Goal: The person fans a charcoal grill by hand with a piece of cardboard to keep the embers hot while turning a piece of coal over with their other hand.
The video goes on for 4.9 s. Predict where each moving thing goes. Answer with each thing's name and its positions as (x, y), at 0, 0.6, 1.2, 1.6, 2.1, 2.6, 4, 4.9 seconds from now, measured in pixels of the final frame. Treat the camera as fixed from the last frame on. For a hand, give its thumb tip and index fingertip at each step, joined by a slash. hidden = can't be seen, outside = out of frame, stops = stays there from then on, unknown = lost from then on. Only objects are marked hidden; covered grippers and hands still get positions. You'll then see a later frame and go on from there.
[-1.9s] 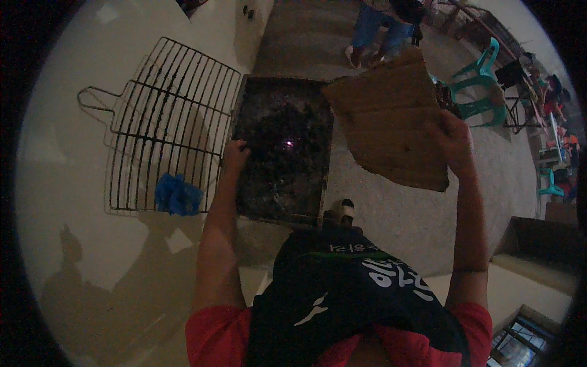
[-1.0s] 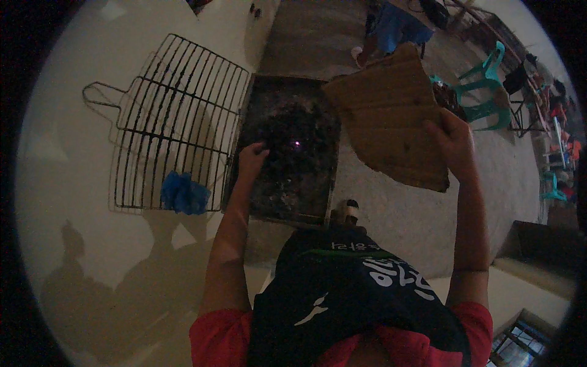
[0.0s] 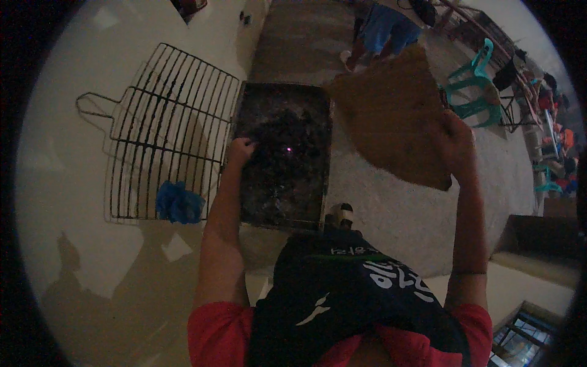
brown cardboard sheet: (394, 117) (341, 161) (400, 161) (415, 181) (393, 169) (408, 171) (377, 156) (417, 164)
piece of black charcoal: (255, 142) (245, 118) (268, 112) (284, 108) (303, 103) (253, 134) (250, 133) hidden
left hand: (255, 145)/(247, 142) (250, 119)/(244, 115) (304, 118)/(305, 115) (302, 118)/(304, 114) (301, 108)/(301, 101) (254, 138)/(248, 131) (254, 135)/(249, 130) (302, 112)/(302, 109)
right hand: (430, 125)/(432, 119) (396, 137)/(396, 131) (442, 166)/(439, 162) (430, 177)/(428, 174) (432, 176)/(426, 172) (431, 170)/(430, 166) (431, 154)/(425, 145) (445, 171)/(444, 167)

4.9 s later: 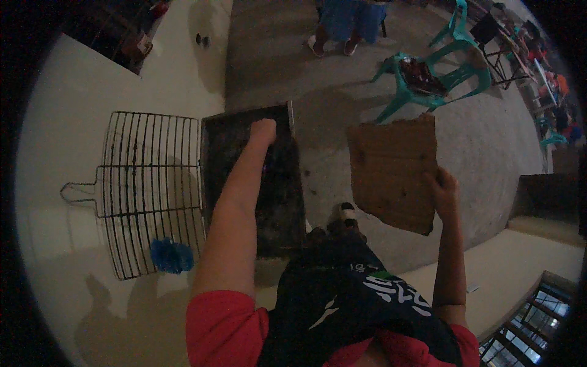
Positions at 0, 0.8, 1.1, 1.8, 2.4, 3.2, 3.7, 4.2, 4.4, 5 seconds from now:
brown cardboard sheet: (394, 172) (391, 171) (372, 170) (320, 165) (297, 117) (249, 255) (310, 142) (345, 112) (318, 257) (323, 138)
piece of black charcoal: hidden (219, 169) (231, 187) (212, 191) hidden hidden hidden hidden hidden hidden
left hand: (270, 133)/(270, 130) (220, 173)/(217, 167) (233, 190)/(229, 186) (214, 194)/(210, 188) (184, 225)/(180, 217) (168, 234)/(163, 227) (178, 229)/(174, 220) (211, 278)/(204, 272) (254, 298)/(246, 293) (336, 301)/(334, 298)
right hand: (427, 176)/(427, 169) (421, 173)/(423, 164) (401, 171)/(405, 158) (367, 157)/(366, 146) (317, 156)/(321, 143) (281, 220)/(278, 208) (372, 139)/(375, 119) (366, 120)/(359, 101) (342, 211)/(326, 199) (330, 177)/(316, 168)

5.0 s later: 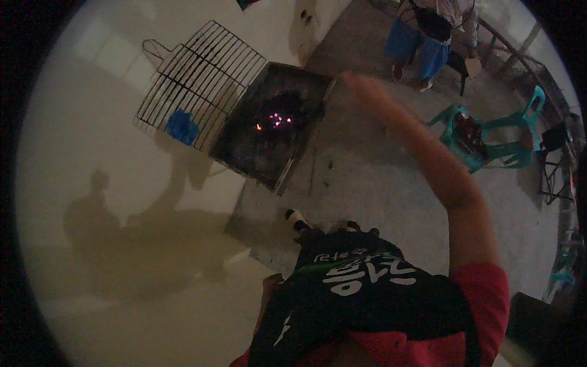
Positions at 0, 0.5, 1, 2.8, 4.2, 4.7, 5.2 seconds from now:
brown cardboard sheet: (332, 84) (284, 164) (326, 109) (373, 125) (378, 55) (391, 60) (336, 97)
left hand: (282, 278)/(282, 275) (270, 250)/(272, 248) (280, 269)/(278, 263) (286, 256)/(285, 253) (279, 249)/(281, 250) (279, 250)/(279, 250) (278, 256)/(278, 255)
right hand: (325, 114)/(319, 106) (316, 139)/(305, 124) (334, 110)/(333, 100) (410, 125)/(408, 122) (376, 82)/(380, 77) (383, 74)/(386, 71) (345, 105)/(345, 98)

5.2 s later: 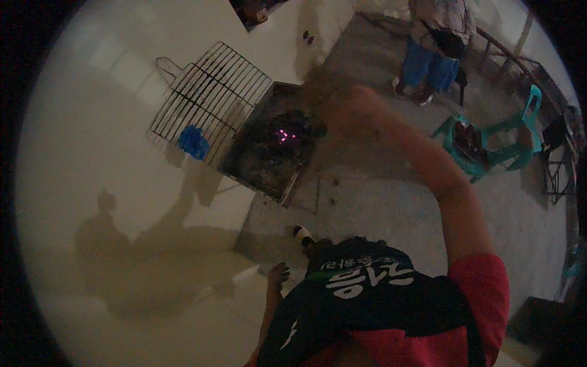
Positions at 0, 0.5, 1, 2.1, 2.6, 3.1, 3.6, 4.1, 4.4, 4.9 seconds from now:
brown cardboard sheet: (335, 108) (295, 170) (277, 210) (286, 188) (310, 146) (352, 107) (403, 95) (371, 100) (287, 181) (314, 131)
left hand: (285, 266)/(285, 265) (287, 274)/(287, 272) (295, 283)/(293, 278) (292, 269)/(293, 267) (295, 283)/(293, 278) (290, 271)/(292, 268) (290, 260)/(291, 257) (289, 257)/(289, 252) (300, 282)/(300, 278) (296, 256)/(297, 255)
right hand: (343, 115)/(343, 110) (314, 161)/(310, 154) (300, 198)/(295, 192) (314, 185)/(308, 180) (333, 157)/(333, 152) (363, 126)/(363, 121) (401, 100)/(402, 100) (376, 102)/(382, 103) (307, 179)/(310, 171) (340, 142)/(339, 138)

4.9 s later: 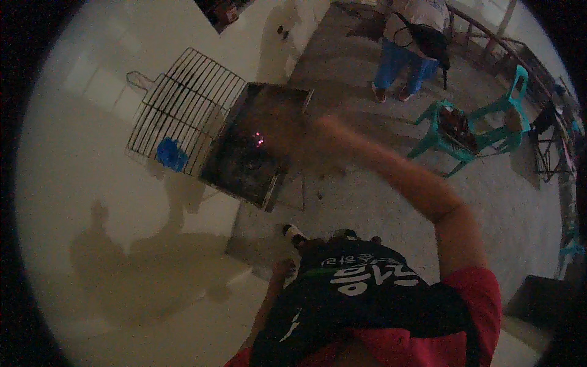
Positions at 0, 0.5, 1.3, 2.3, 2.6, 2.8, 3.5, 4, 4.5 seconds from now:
brown cardboard sheet: (289, 131) (327, 98) (254, 200) (248, 189) (345, 68) (266, 161) (313, 135) (336, 97) (332, 89)
left hand: (290, 258)/(291, 258) (286, 266)/(288, 264) (287, 273)/(286, 270) (294, 287)/(296, 286) (279, 268)/(282, 267) (298, 281)/(297, 277) (287, 264)/(289, 263) (285, 264)/(286, 262) (288, 275)/(290, 274)
right hand: (318, 138)/(316, 135) (332, 108)/(336, 103) (281, 170)/(276, 164) (272, 181)/(270, 174) (346, 68)/(349, 67) (291, 158)/(289, 153) (327, 136)/(331, 131) (346, 94)/(352, 92) (336, 91)/(339, 90)

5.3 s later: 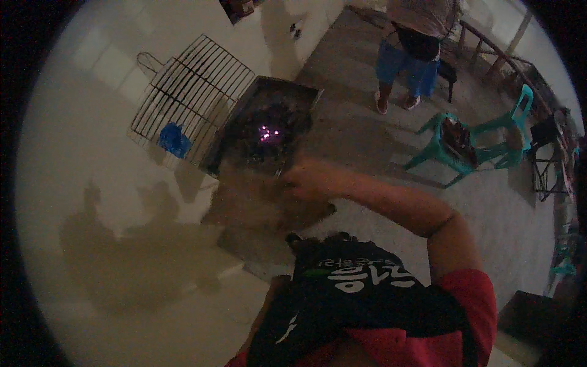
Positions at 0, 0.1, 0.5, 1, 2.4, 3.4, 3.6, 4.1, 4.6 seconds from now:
brown cardboard sheet: (261, 200) (266, 184) (271, 172) (281, 141) (364, 81) (342, 104) (302, 143) (339, 117) (383, 151)
left hand: (290, 278)/(291, 275) (284, 269)/(285, 266) (290, 273)/(288, 270) (285, 269)/(284, 268) (284, 260)/(285, 259) (284, 254)/(287, 252) (285, 263)/(287, 258) (297, 231)/(299, 231) (307, 232)/(308, 231)
right hand: (295, 180)/(293, 174) (299, 168)/(294, 164) (300, 159)/(300, 152) (307, 142)/(305, 135) (362, 79)/(366, 79) (351, 111)/(351, 109) (334, 133)/(328, 128) (374, 115)/(372, 109) (410, 169)/(404, 162)

